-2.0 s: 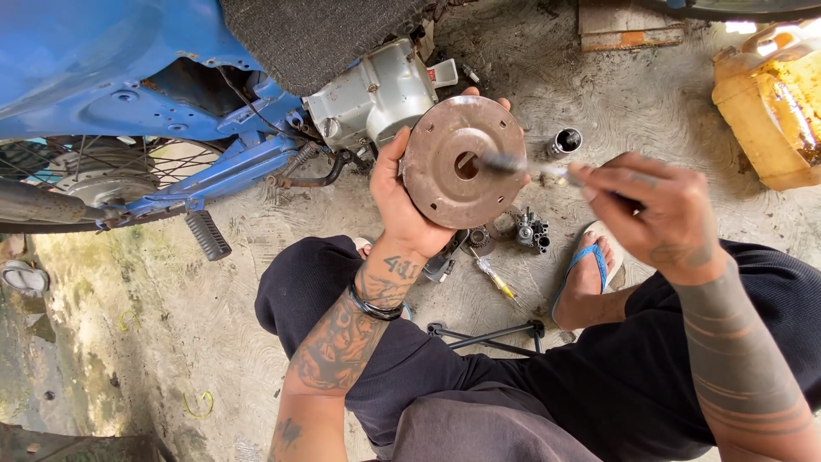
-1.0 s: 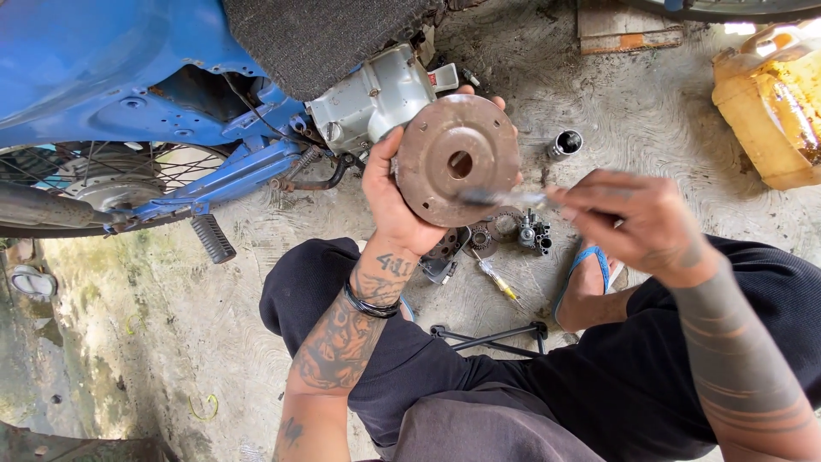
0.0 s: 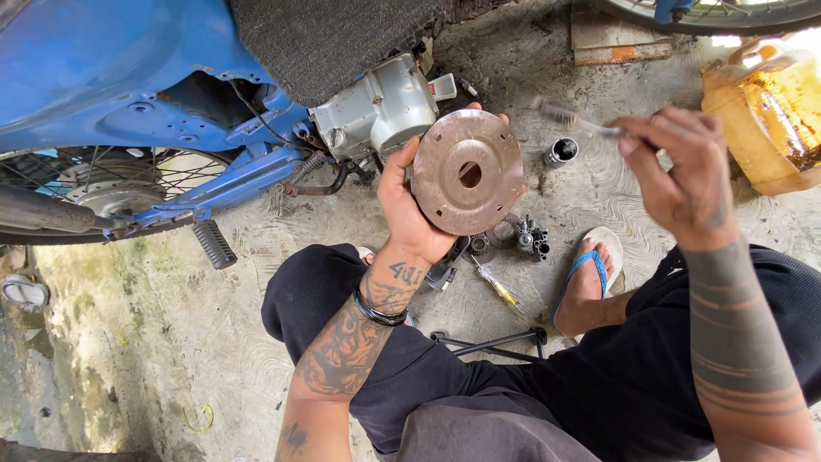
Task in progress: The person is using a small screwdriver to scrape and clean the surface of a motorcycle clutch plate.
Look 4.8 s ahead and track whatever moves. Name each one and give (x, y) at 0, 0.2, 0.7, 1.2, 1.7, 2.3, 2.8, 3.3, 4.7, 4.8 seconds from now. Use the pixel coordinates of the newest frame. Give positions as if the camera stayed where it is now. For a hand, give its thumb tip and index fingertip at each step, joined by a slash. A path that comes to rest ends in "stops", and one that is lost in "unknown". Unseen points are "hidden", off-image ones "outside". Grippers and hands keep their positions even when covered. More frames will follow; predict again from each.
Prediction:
round rusty clutch plate: (467, 172) (475, 174) (472, 177) (458, 163) (477, 176) (494, 192) (500, 196) (504, 197) (498, 198) (495, 194)
toothbrush with blue handle: (605, 131) (538, 206) (561, 175) (591, 178) (557, 176) (542, 198) (583, 148) (540, 192) (554, 167) (528, 196)
left hand: (413, 142)/(475, 110) (425, 146)/(480, 111) (421, 149)/(473, 114) (394, 145)/(440, 121) (428, 151)/(479, 116) (454, 148)/(492, 147) (457, 165)/(510, 140) (458, 164)/(509, 153) (460, 158)/(495, 155) (455, 154)/(488, 153)
right hand: (619, 136)/(604, 131) (536, 210)/(543, 205) (546, 185)/(567, 173) (579, 180)/(592, 178) (533, 197)/(555, 180) (508, 208)/(541, 193) (563, 150)/(588, 157) (521, 191)/(543, 183) (514, 170)/(550, 172) (489, 210)/(525, 197)

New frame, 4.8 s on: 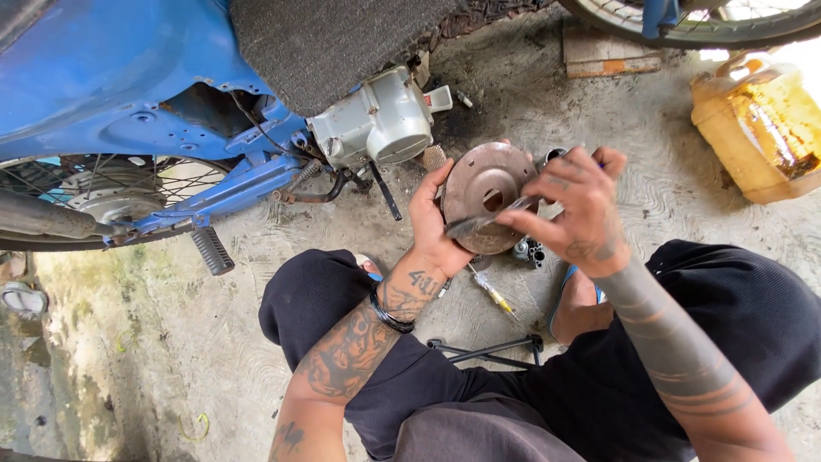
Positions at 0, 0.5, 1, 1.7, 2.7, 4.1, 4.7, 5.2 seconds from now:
round rusty clutch plate: (491, 199) (482, 189) (468, 181) (461, 178) (481, 191) (503, 212) (498, 211) (485, 199)
toothbrush with blue handle: (523, 201) (560, 152) (557, 181) (554, 198) (546, 207) (536, 209) (560, 181) (536, 195)
left hand: (452, 160)/(484, 159) (433, 156)/(489, 135) (416, 151)/(475, 126) (408, 150)/(467, 113) (432, 158)/(489, 133) (459, 177)/(503, 175) (456, 178)/(504, 162) (453, 159)/(476, 154)
right hand: (485, 215)/(520, 203) (541, 160)/(565, 152) (528, 191)/(557, 186) (534, 207)/(559, 194) (515, 226)/(541, 206) (507, 227)/(532, 203) (523, 196)/(554, 178) (503, 204)/(539, 192)

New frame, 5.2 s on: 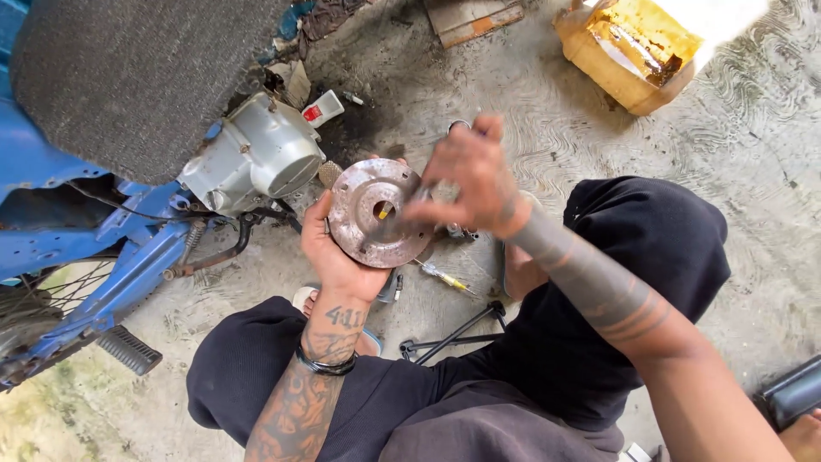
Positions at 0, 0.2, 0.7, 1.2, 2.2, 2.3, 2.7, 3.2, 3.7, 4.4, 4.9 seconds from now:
round rusty clutch plate: (381, 212) (382, 215) (388, 218) (401, 218) (509, 200) (515, 199) (533, 204) (536, 207) (488, 205) (323, 251) (309, 261)
toothbrush with blue handle: (423, 193) (417, 188) (433, 175) (448, 186) (567, 150) (551, 177) (580, 172) (584, 164) (524, 157) (341, 170) (321, 235)
left hand: (330, 187)/(356, 171) (332, 190)/(357, 174) (335, 190)/(366, 172) (347, 193)/(380, 177) (468, 167)/(505, 162) (476, 166)/(516, 162) (498, 169)/(540, 158) (500, 171)/(547, 161) (437, 175)/(473, 169) (265, 253)/(293, 228) (250, 267)/(291, 225)
right hand: (394, 214)/(428, 187) (389, 212)/(424, 187) (398, 198)/(434, 174) (423, 204)/(458, 184) (536, 162)/(565, 157) (522, 182)/(561, 178) (538, 185)/(577, 178) (547, 174)/(592, 170) (488, 178)/(525, 157) (306, 203)/(348, 171) (297, 276)/(323, 229)

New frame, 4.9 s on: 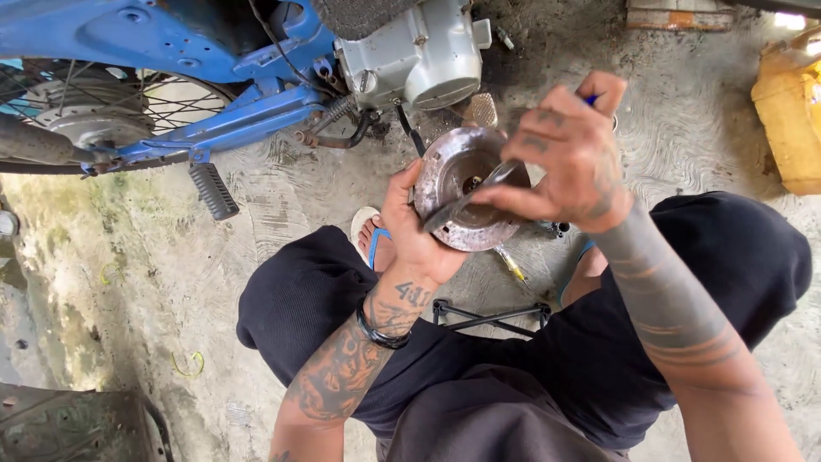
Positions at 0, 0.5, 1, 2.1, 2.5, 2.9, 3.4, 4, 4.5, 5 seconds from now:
round rusty clutch plate: (472, 187) (533, 186) (535, 172) (515, 141) (530, 145) (522, 143) (520, 153) (508, 202) (536, 189) (551, 177)
toothbrush with blue handle: (507, 168) (626, 115) (591, 171) (722, 103) (723, 146) (648, 196) (704, 135) (618, 222) (603, 181) (617, 180)
left hand: (415, 166)/(469, 142) (482, 153)/(535, 129) (493, 135)/(522, 132) (467, 120)/(497, 101) (485, 128)/(501, 109) (485, 127)/(502, 120) (497, 132)/(504, 126) (521, 155)/(535, 175) (506, 174)/(550, 185) (500, 144)/(578, 153)
right hand: (470, 198)/(501, 162) (582, 124)/(627, 121) (553, 182)/(587, 171) (694, 89)/(717, 112) (675, 134)/(692, 138) (613, 213)/(637, 188) (677, 129)/(703, 137) (593, 252)/(614, 217) (571, 197)/(601, 175) (572, 198)/(609, 181)

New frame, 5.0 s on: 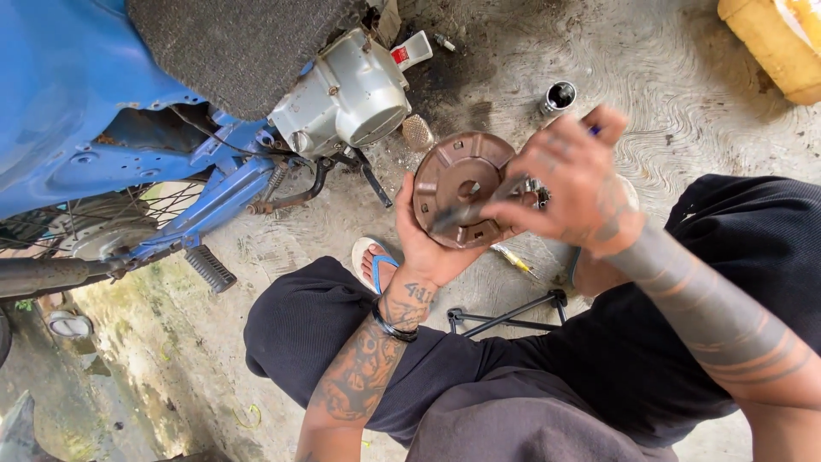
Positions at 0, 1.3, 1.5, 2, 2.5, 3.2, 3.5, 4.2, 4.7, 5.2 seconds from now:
round rusty clutch plate: (468, 190) (466, 192) (458, 184) (421, 173) (411, 171) (392, 185) (379, 212) (318, 189) (365, 170) (391, 177)
toothbrush with blue handle: (513, 184) (520, 177) (519, 151) (508, 184) (529, 155) (572, 96) (574, 152) (583, 220) (606, 180) (606, 180)
yellow and clear screwdriver: (513, 259) (513, 259) (513, 259) (513, 259) (513, 259) (513, 259) (513, 259) (513, 259) (495, 236) (497, 209)
left hand: (409, 175)/(488, 159) (409, 182)/(466, 148) (395, 170)/(462, 139) (354, 167)/(419, 114) (348, 187)/(405, 113) (330, 222)/(390, 116) (310, 273)/(391, 133) (278, 242)/(320, 128) (279, 197)/(319, 128) (268, 207)/(324, 120)
right hand: (474, 213)/(509, 185) (488, 186)/(529, 161) (503, 150)/(539, 136) (485, 187)/(524, 165) (498, 161)/(539, 141) (565, 78)/(598, 83) (582, 142)/(612, 143) (611, 221)/(615, 191) (516, 256)/(525, 240) (534, 198)/(543, 192)

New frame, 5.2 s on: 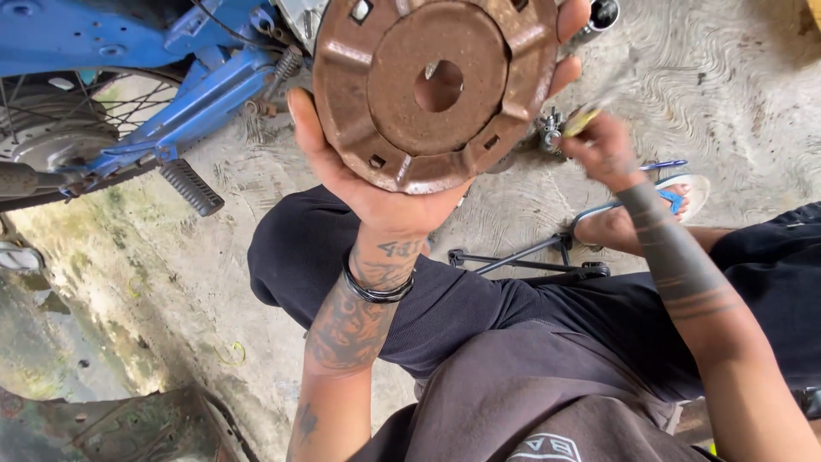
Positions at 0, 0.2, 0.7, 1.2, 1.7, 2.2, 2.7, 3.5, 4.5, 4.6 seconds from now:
round rusty clutch plate: (436, 77) (449, 87) (490, 76) (524, 50) (499, 31) (511, 35) (498, 27) (516, 41) stops
yellow and clear screwdriver: (590, 112) (795, 114) (766, 234) (748, 233) (726, 207) (725, 213) (710, 220) (714, 227) (725, 225) (716, 226)
left hand: (282, 100)/outside (282, 105)/outside (334, 95)/outside (369, 76)/outside (359, 54)/outside (364, 76)/outside (354, 86)/outside (360, 84)/outside (364, 80)/outside (363, 76)/outside
right hand: (559, 141)/(568, 134) (664, 108)/(709, 79) (602, 190)/(632, 174) (602, 186)/(633, 172) (580, 166)/(609, 153) (582, 169)/(614, 160) (569, 165)/(599, 155) (573, 173)/(605, 167) (571, 173)/(608, 169) (564, 169)/(604, 167)

